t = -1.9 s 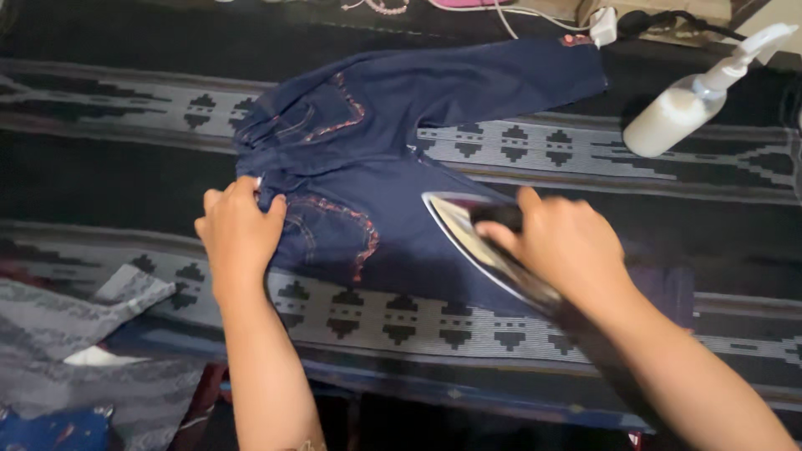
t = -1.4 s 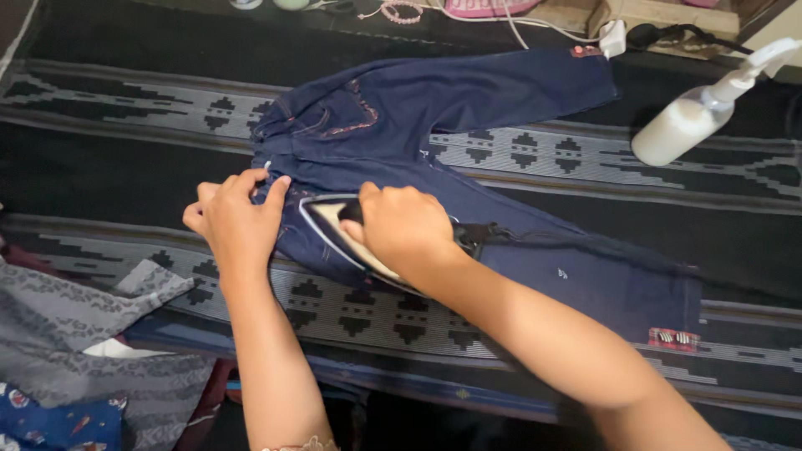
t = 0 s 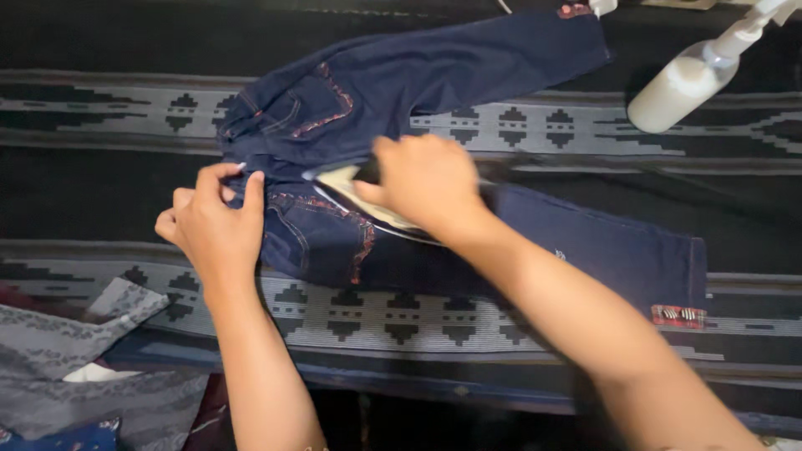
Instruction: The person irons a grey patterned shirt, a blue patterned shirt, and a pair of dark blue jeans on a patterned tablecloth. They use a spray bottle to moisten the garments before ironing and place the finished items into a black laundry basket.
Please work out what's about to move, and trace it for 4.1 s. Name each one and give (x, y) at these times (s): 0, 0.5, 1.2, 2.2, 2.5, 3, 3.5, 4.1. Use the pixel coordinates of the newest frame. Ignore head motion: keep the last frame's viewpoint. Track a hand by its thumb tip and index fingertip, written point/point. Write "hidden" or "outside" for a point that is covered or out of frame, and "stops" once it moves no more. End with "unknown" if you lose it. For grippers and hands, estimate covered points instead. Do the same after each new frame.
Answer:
clothes iron with black handle: (395, 200) (464, 200) (517, 219) (555, 266) (591, 230) (663, 217) outside outside
left hand: (258, 182)/(236, 177) (261, 184)/(244, 180) (242, 184)/(238, 187) (419, 202)/(409, 155) (418, 200)/(399, 152) (417, 202)/(399, 156) (615, 154)/(606, 107) (684, 122)/(652, 72)
right hand: (359, 190)/(396, 164) (432, 199)/(469, 164) (503, 214)/(541, 187) (552, 285)/(581, 243) (574, 240)/(624, 210) (642, 215)/(692, 174) outside outside

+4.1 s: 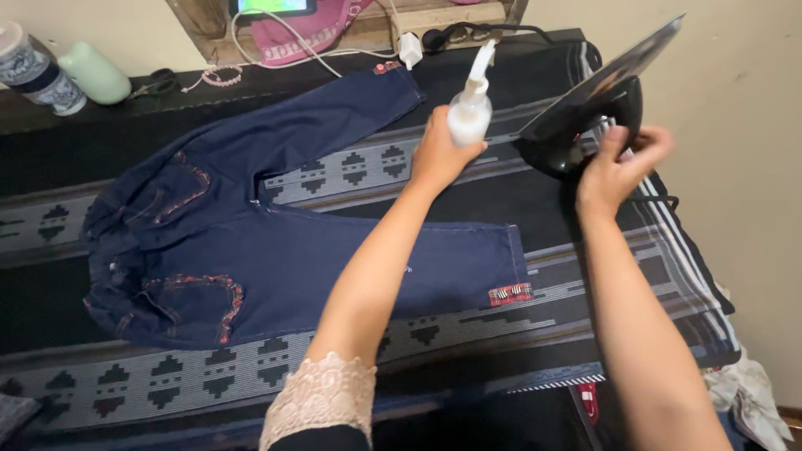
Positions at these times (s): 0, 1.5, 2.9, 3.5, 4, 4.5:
dark blue jeans: (244, 210) (244, 210) (256, 281) (161, 327) hidden hidden
clothes iron with black handle: (595, 113) (544, 182) (544, 182) hidden hidden hidden
white spray bottle: (469, 115) (252, 208) (413, 210) stops
left hand: (484, 146)/(451, 114) (109, 311)/(85, 305) (160, 344)/(137, 368) outside unknown
right hand: (615, 124)/(637, 122) (230, 169)/(240, 181) (202, 258)/(202, 246) outside unknown

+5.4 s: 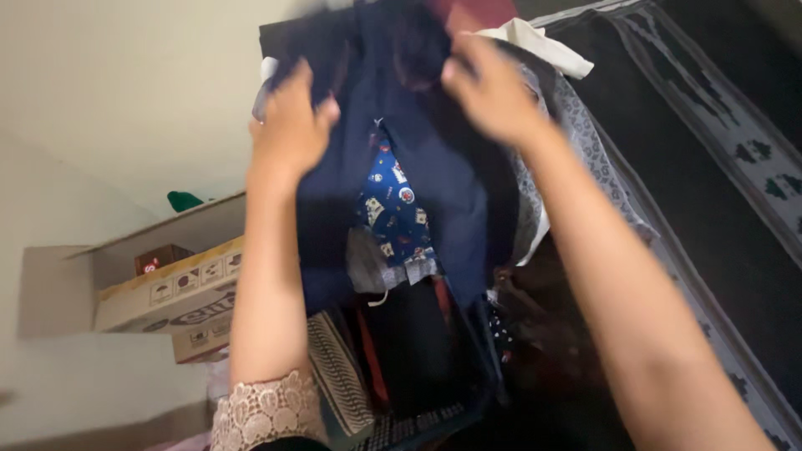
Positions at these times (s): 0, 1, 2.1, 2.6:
dark blue jeans: (395, 119) (395, 142) hidden hidden
left hand: (333, 103)/(293, 61) (539, 294)/(499, 232) outside outside
right hand: (443, 75)/(448, 33) (544, 320)/(580, 274) outside outside

